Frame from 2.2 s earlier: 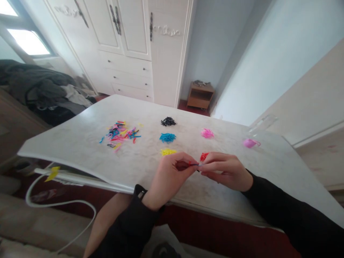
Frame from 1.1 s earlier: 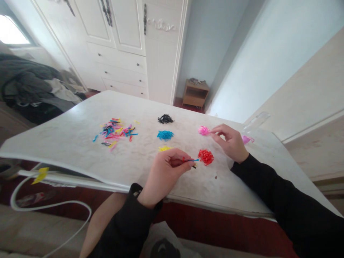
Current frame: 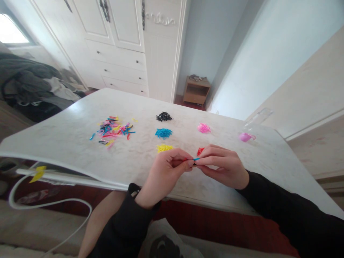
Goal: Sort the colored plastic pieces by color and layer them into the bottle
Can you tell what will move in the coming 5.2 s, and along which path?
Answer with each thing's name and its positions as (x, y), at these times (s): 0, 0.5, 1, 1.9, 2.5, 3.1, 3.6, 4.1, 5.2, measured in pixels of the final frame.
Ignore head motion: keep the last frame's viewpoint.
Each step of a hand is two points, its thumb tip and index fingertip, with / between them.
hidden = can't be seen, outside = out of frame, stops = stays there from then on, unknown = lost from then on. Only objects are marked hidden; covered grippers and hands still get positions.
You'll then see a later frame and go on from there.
blue plastic piece: (196, 159) (195, 159) (194, 157) (170, 146) (172, 148) (190, 150) (196, 151) (174, 142) (159, 140)
black plastic piece: (189, 159) (189, 160) (197, 159) (203, 156) (200, 157) (195, 165) (202, 154) (206, 145) (209, 149)
left hand: (198, 163)/(193, 163) (198, 162)/(193, 163) (199, 161)/(192, 160) (165, 150)/(170, 148) (167, 150)/(172, 147) (198, 150)/(190, 152) (206, 152)/(197, 156) (179, 141)/(173, 144) (158, 141)/(156, 141)
right hand: (199, 165)/(194, 167) (202, 162)/(197, 165) (202, 160)/(198, 162) (206, 158)/(205, 159) (205, 159)/(204, 161) (201, 167)/(200, 167) (201, 172)/(198, 174) (209, 143)/(210, 146) (209, 146)/(211, 148)

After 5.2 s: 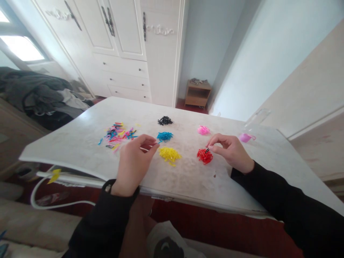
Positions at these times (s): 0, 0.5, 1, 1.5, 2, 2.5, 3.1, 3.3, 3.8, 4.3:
blue plastic piece: (160, 143) (158, 135) hidden hidden hidden hidden hidden hidden hidden hidden
black plastic piece: (207, 150) (204, 150) (194, 141) (159, 119) hidden hidden hidden hidden hidden hidden
left hand: (159, 144)/(157, 144) (169, 133)/(168, 136) (188, 142)/(190, 144) (157, 119)/(159, 116) (157, 125)/(160, 122) (118, 128)/(118, 126) (118, 128)/(120, 130) (117, 125)/(119, 127) (117, 124)/(116, 124) (165, 137)/(155, 138)
right hand: (207, 146)/(209, 149) (205, 147)/(207, 150) (206, 146)/(204, 141) (206, 146)/(204, 147) (207, 144)/(205, 146) (206, 143)/(205, 147) (204, 145)/(203, 149) (204, 147)/(203, 152) (204, 149)/(204, 154) (200, 161)/(192, 158)

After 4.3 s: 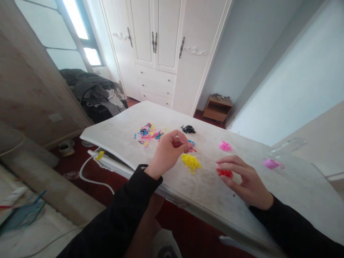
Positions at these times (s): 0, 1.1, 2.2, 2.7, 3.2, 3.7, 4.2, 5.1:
red plastic piece: (194, 150) (228, 164) hidden hidden hidden hidden hidden hidden
pink plastic piece: (191, 145) (209, 161) (231, 165) (230, 145) (229, 146) (230, 146) hidden hidden
black plastic piece: hidden (205, 162) (214, 172) (214, 175) (214, 176) (213, 175) (187, 124) hidden
left hand: (196, 145)/(185, 143) (210, 165)/(203, 163) (218, 176)/(215, 173) (216, 178)/(216, 179) (214, 179)/(215, 181) (213, 173)/(213, 177) (188, 124)/(187, 122) (141, 122)/(147, 121)
right hand: (222, 175)/(216, 170) (230, 162)/(231, 170) (230, 165)/(231, 166) (231, 144)/(232, 144) (229, 147)/(230, 145) stops

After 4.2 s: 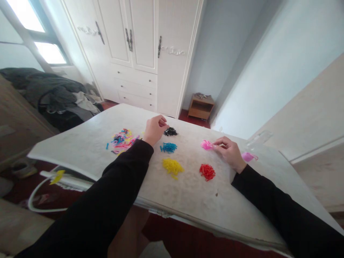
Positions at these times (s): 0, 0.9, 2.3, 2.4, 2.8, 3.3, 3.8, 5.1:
black plastic piece: hidden hidden (129, 129) (130, 129) (140, 123) (168, 126) hidden hidden
left hand: (169, 126)/(167, 123) (115, 128)/(123, 126) (126, 129)/(132, 127) (127, 130)/(132, 128) (139, 123)/(143, 122) (163, 127)/(169, 127) (166, 128)/(171, 125) (174, 130)/(171, 126)
right hand: (213, 145)/(214, 145) (212, 146)/(212, 145) (212, 147)/(212, 148) (212, 148)/(212, 148) (211, 148)/(211, 148) (212, 148)/(211, 149) (206, 138)/(206, 140) (177, 131)/(177, 132)

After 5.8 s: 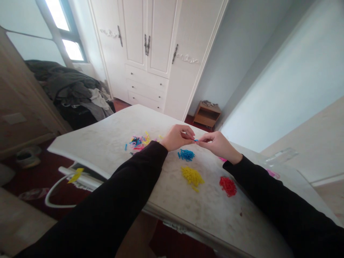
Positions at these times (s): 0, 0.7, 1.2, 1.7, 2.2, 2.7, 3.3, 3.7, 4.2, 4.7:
red plastic piece: (199, 141) (230, 175) (230, 177) hidden hidden hidden hidden hidden hidden hidden
blue plastic piece: (196, 140) (194, 141) (194, 141) (194, 141) (198, 144) (212, 159) (198, 147) (192, 153) hidden hidden
left hand: (195, 143)/(193, 138) (195, 143)/(192, 139) (195, 143)/(192, 139) (195, 143)/(192, 139) (197, 146)/(196, 143) (209, 157)/(211, 158) (196, 148)/(198, 147) (189, 150)/(193, 149) (173, 135)/(173, 134) (168, 137)/(167, 134)
right hand: (196, 142)/(197, 146) (236, 178)/(235, 178) (235, 183)/(233, 182) (235, 185)/(231, 185) (236, 180)/(228, 173) (224, 186)/(214, 165) (225, 175)/(218, 160) (226, 176)/(218, 165) (227, 177)/(219, 168) (227, 177)/(219, 171)

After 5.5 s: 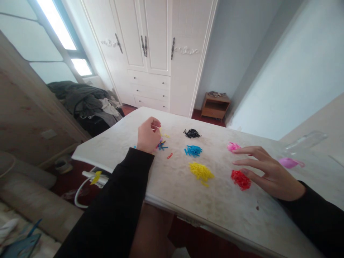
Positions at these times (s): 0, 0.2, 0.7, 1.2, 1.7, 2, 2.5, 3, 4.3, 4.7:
yellow plastic piece: (160, 130) (162, 130) (164, 130) (172, 131) (205, 160) (208, 162) hidden hidden hidden hidden
pink plastic piece: hidden hidden (164, 128) (170, 131) (203, 159) (207, 161) (226, 166) (233, 159) (236, 146) hidden
left hand: (157, 132)/(160, 127) (161, 129)/(161, 125) (163, 129)/(162, 126) (173, 132)/(170, 131) (204, 161)/(203, 161) (209, 161)/(211, 162) (229, 165)/(228, 163) (209, 156)/(213, 156) (202, 166)/(208, 166) (184, 153)/(186, 150)
right hand: (242, 170)/(232, 165) (242, 170)/(232, 166) (242, 170)/(233, 166) (240, 171)/(233, 169) (239, 174)/(233, 172) (239, 175)/(233, 173) (235, 193)/(222, 174) (239, 178)/(229, 166) (242, 150)/(236, 149) (241, 152)/(237, 150)

